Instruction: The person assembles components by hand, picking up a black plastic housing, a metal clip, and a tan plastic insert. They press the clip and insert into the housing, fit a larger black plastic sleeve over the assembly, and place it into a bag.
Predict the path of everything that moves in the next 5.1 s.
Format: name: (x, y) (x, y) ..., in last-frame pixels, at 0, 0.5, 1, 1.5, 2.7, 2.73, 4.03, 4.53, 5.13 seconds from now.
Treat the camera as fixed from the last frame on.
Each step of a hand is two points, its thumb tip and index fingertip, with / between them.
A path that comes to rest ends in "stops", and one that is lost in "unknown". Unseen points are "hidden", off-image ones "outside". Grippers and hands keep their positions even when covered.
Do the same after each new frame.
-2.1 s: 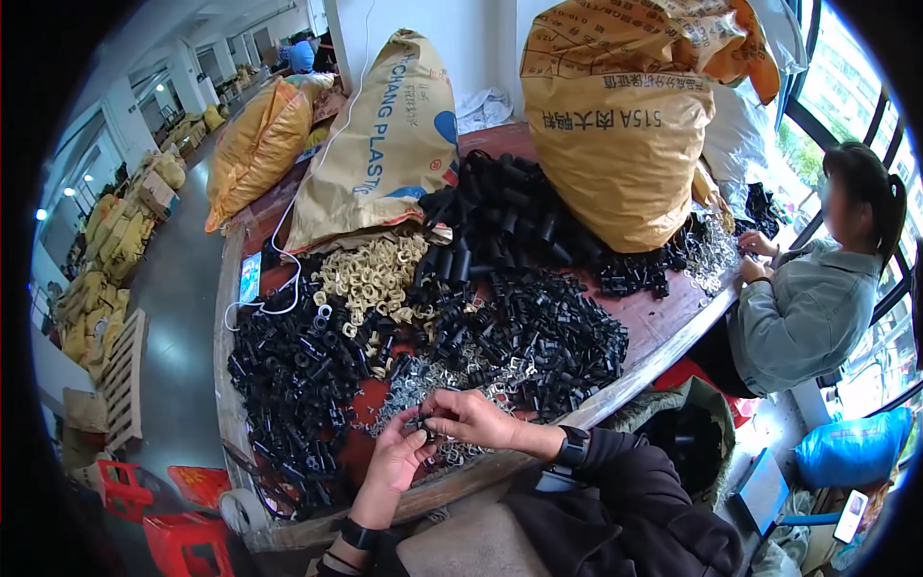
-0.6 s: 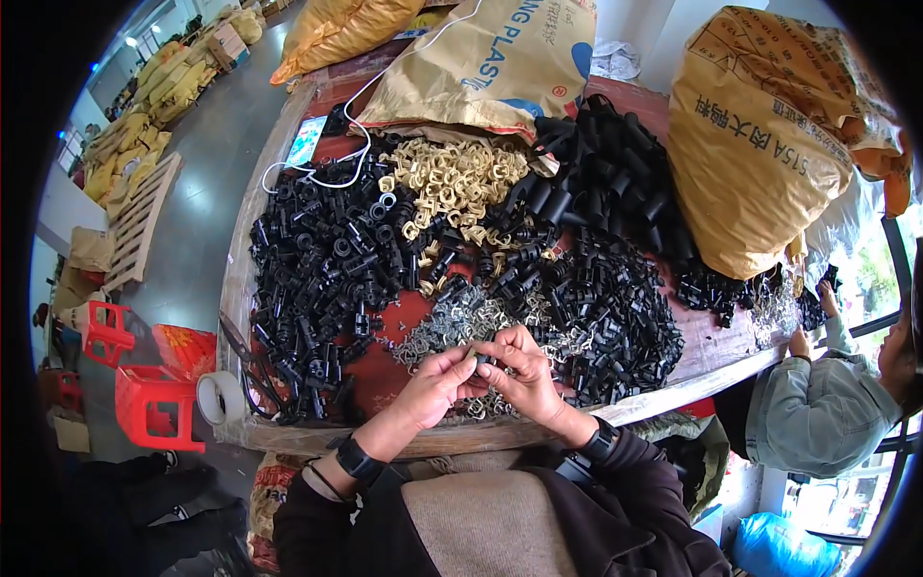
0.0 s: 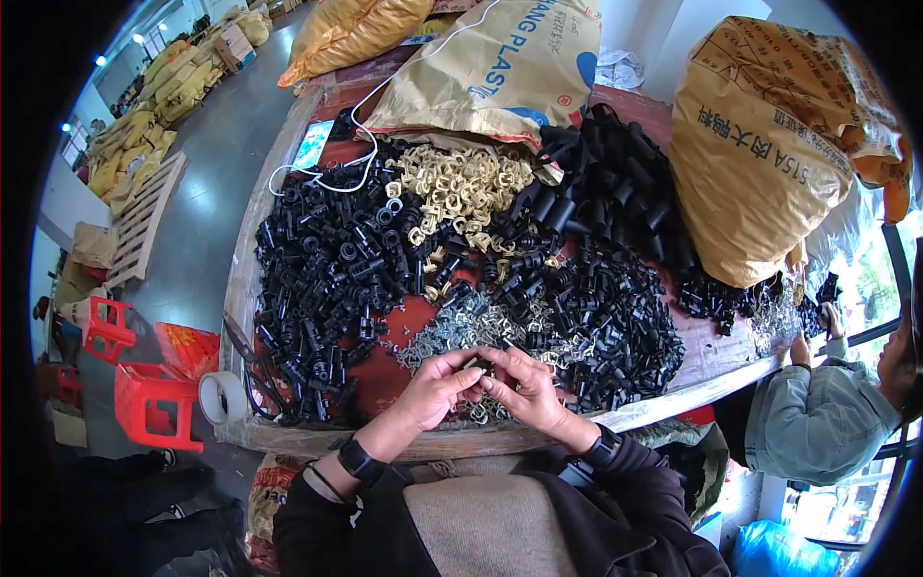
black plastic housing: (482, 366) (485, 354) (452, 345) (473, 348) (471, 367) (471, 367) hidden hidden hidden
tan plastic insert: (472, 364) (467, 358) (448, 345) (456, 350) hidden hidden hidden hidden hidden
large black plastic sleeve: hidden hidden hidden (645, 279) (489, 371) (488, 371) (667, 406) hidden hidden
left hand: (474, 370)/(487, 353) (465, 364)/(476, 348) (452, 355)/(457, 336) (456, 358)/(459, 341) (474, 369)/(479, 356) (474, 368)/(480, 356) (435, 350)/(426, 312) (399, 300)/(402, 286) (370, 314)/(377, 313)
right hand: (484, 381)/(482, 351) (513, 352)/(512, 328) (633, 254)/(649, 241) (634, 283)/(642, 269) (491, 348)/(483, 342) (490, 349)/(481, 342) (648, 405)/(648, 396) (615, 401)/(620, 384) (462, 391)/(461, 389)

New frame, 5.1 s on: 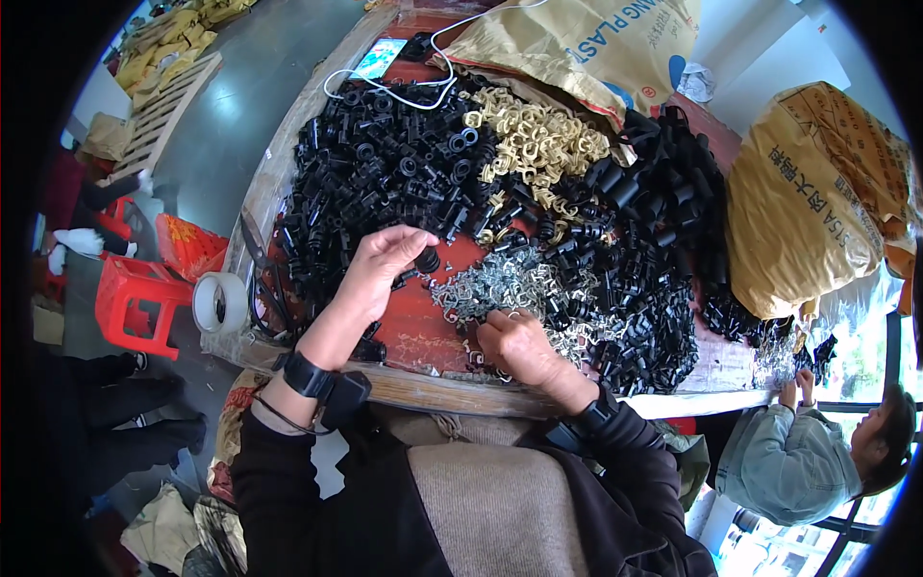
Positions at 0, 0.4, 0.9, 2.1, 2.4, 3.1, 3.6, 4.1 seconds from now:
black plastic housing: (425, 260) (424, 282) (486, 318) (500, 322) (497, 330) (488, 317) (497, 312) (504, 322)
left hand: (423, 239)/(428, 240) (417, 273)/(427, 272) (473, 313)/(486, 307) (491, 335)/(503, 336) (485, 333)/(496, 334) (475, 320)/(483, 319) (484, 315)/(495, 312) (488, 320)/(503, 314)
right hand: (489, 344)/(490, 341) (487, 339)/(490, 337) (491, 334)/(493, 329) (501, 342)/(501, 338) (526, 350)/(525, 342) (537, 329)/(543, 326) (527, 328)/(533, 329) (518, 333)/(522, 338)

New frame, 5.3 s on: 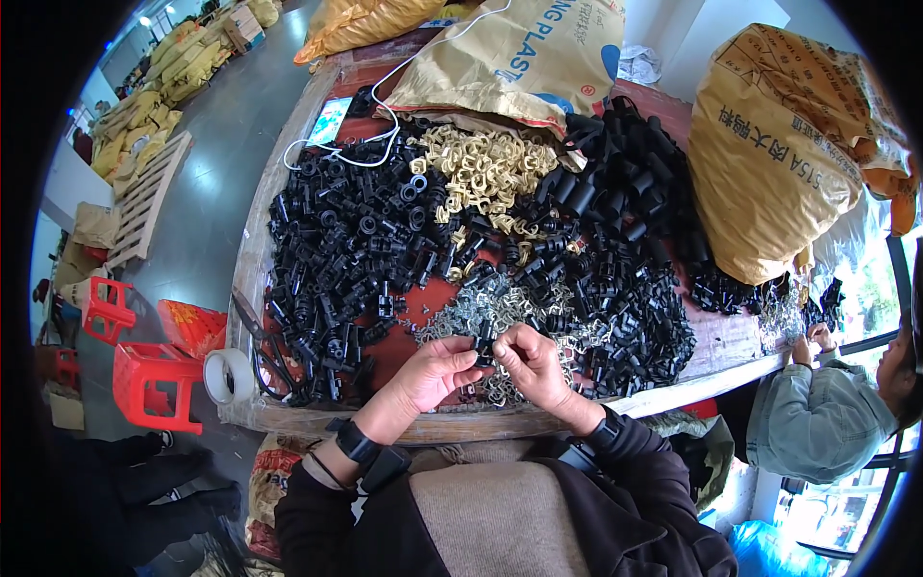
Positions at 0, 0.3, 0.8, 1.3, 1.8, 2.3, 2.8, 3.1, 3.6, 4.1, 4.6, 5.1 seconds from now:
black plastic housing: (485, 346) (487, 350) (487, 358) (478, 345) (474, 338) (480, 342) (475, 335) (472, 327) (469, 326) (482, 335) (484, 340) (470, 344)
tan plastic insert: hidden hidden hidden hidden hidden hidden (511, 314) (493, 329) (488, 347) (494, 336) (486, 354) (472, 350)
left hand: (468, 354)/(479, 343) (472, 352)/(482, 346) (474, 352)/(483, 350) (464, 348)/(474, 346) (462, 349)/(471, 344) (466, 348)/(472, 345) (461, 344)/(469, 337) (461, 338)/(467, 327) (454, 337)/(465, 325) (469, 345)/(477, 333) (472, 348)/(482, 344) (465, 343)/(473, 343)
right hand: (495, 349)/(503, 349) (496, 352)/(505, 352) (491, 360)/(501, 356) (512, 298)/(517, 293) (536, 281)/(536, 277) (551, 306)/(548, 298) (520, 318)/(520, 310) (504, 324)/(501, 330) (495, 355)/(493, 344) (501, 331)/(502, 332) (490, 342)/(493, 342) (506, 292)/(506, 288)

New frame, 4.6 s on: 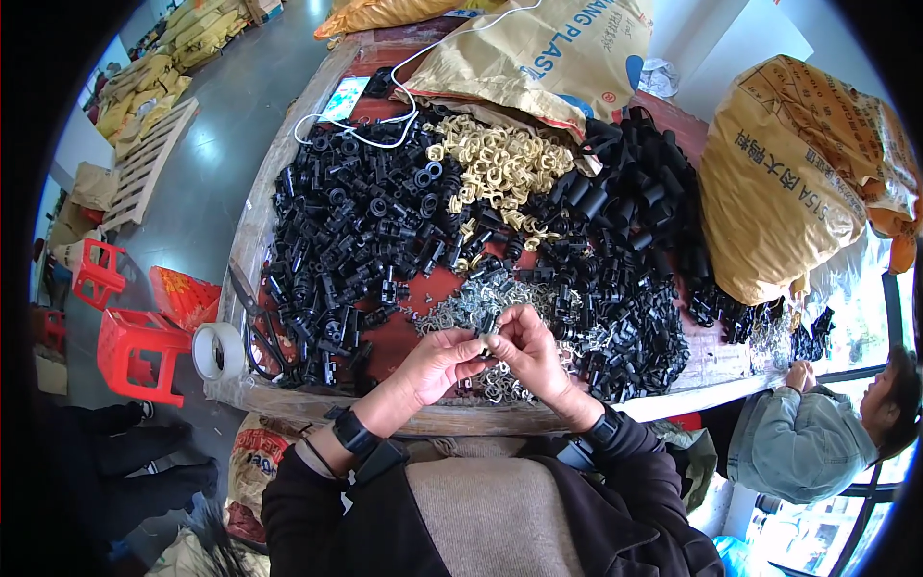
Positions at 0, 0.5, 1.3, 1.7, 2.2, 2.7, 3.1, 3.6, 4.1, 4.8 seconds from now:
black plastic housing: (486, 335) (471, 337) (483, 320) (501, 339) (500, 335) (495, 331) (494, 334) (506, 352) hidden hidden
small black plastic piece: hidden hidden (498, 318) (505, 340) hidden hidden hidden hidden hidden hidden
large black plastic sleeve: hidden hidden hidden hidden hidden (667, 262) (659, 297) (544, 353) (531, 358) (536, 388)
left hand: (473, 342)/(483, 338) (466, 336)/(474, 337) (474, 333)/(484, 324) (487, 340)/(498, 338) (490, 344)/(497, 350) (485, 338)/(491, 335) (482, 339)/(491, 336) (502, 353)/(510, 342) (510, 350)/(514, 339) (513, 382)/(512, 332)
right hand: (492, 338)/(495, 337) (509, 289)/(510, 284) (499, 332)/(493, 309) (500, 352)/(509, 324) (570, 307)/(581, 295) (661, 267)/(674, 255) (686, 291)/(655, 281) (530, 373)/(542, 341) (513, 372)/(529, 340) (529, 429)/(502, 355)

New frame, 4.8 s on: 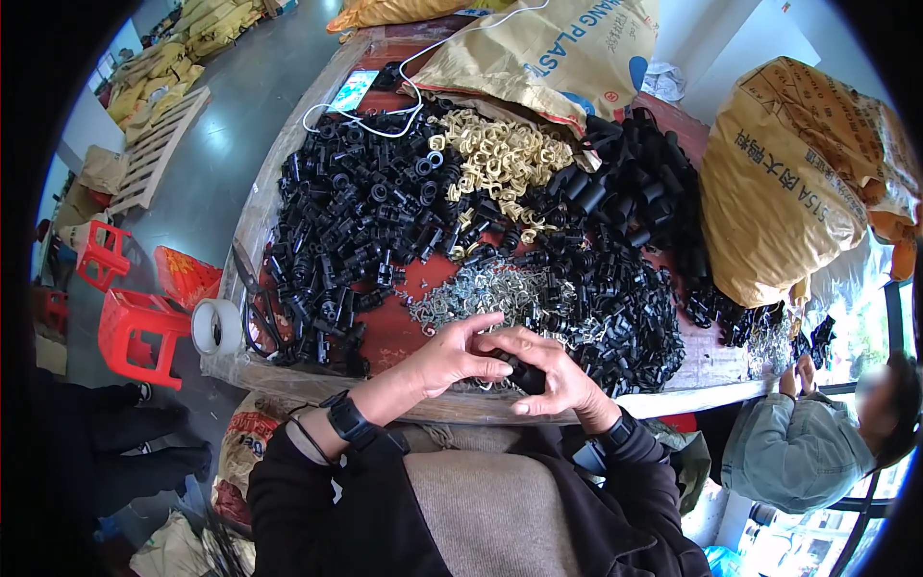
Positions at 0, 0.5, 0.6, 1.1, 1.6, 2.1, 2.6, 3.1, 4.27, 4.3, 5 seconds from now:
large black plastic sleeve: (525, 375) (523, 366) (522, 362) (525, 360) (609, 387) hidden hidden hidden hidden hidden hidden
black plastic housing: hidden hidden hidden hidden hidden hidden (422, 250) (398, 291) (445, 319) (447, 319) (473, 320)
left hand: (503, 368)/(505, 321) (505, 372)/(514, 322) (506, 369)/(513, 321) (502, 360)/(509, 315) (469, 299)/(462, 260) (446, 255)/(445, 233) (426, 254)/(422, 244) (393, 292)/(403, 285) (469, 324)/(463, 324) (470, 323)/(465, 323) (458, 318)/(476, 312)
right hand: (515, 415)/(492, 340) (554, 381)/(503, 324) (564, 367)/(506, 317) (570, 349)/(507, 327) (644, 374)/(605, 368) (667, 409)/(677, 402) (501, 323)/(501, 310) (461, 264)/(461, 256) (479, 322)/(471, 325) (481, 322)/(472, 324) (482, 334)/(485, 329)

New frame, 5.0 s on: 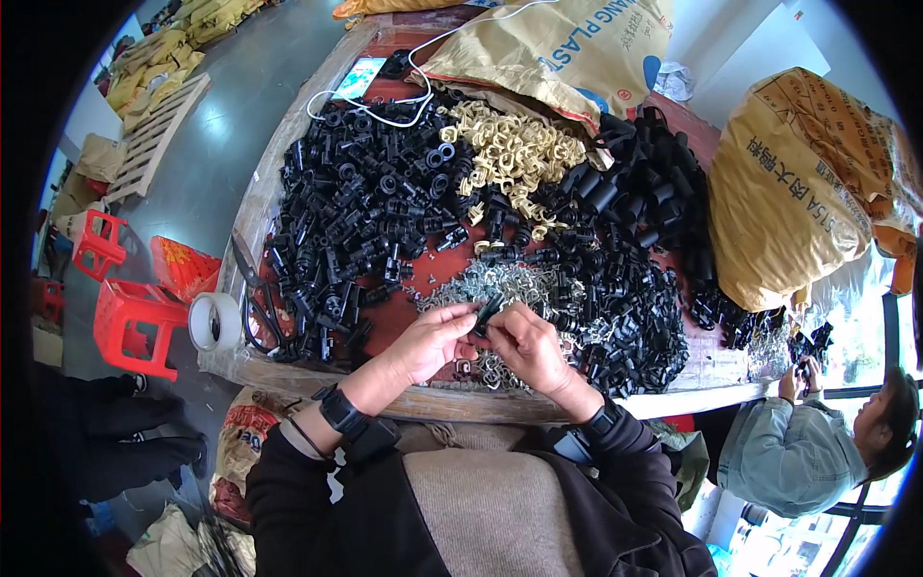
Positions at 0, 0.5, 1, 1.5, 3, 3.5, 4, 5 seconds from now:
black plastic housing: (485, 317) (486, 326) (485, 333) hidden (458, 301) (457, 302) (471, 305) (483, 308)
left hand: (469, 316)/(487, 309) (475, 333)/(490, 331) (482, 339)/(496, 341) (481, 335)/(494, 333) (439, 309)/(450, 303) (438, 311)/(447, 305) (455, 314)/(465, 310) (467, 322)/(473, 306)
right hand: (493, 332)/(496, 327) (491, 344)/(493, 339) (493, 350)/(497, 342) (491, 345)/(493, 338) (491, 301)/(501, 301) (511, 316)/(517, 309) (517, 310)/(518, 323) (500, 320)/(502, 329)

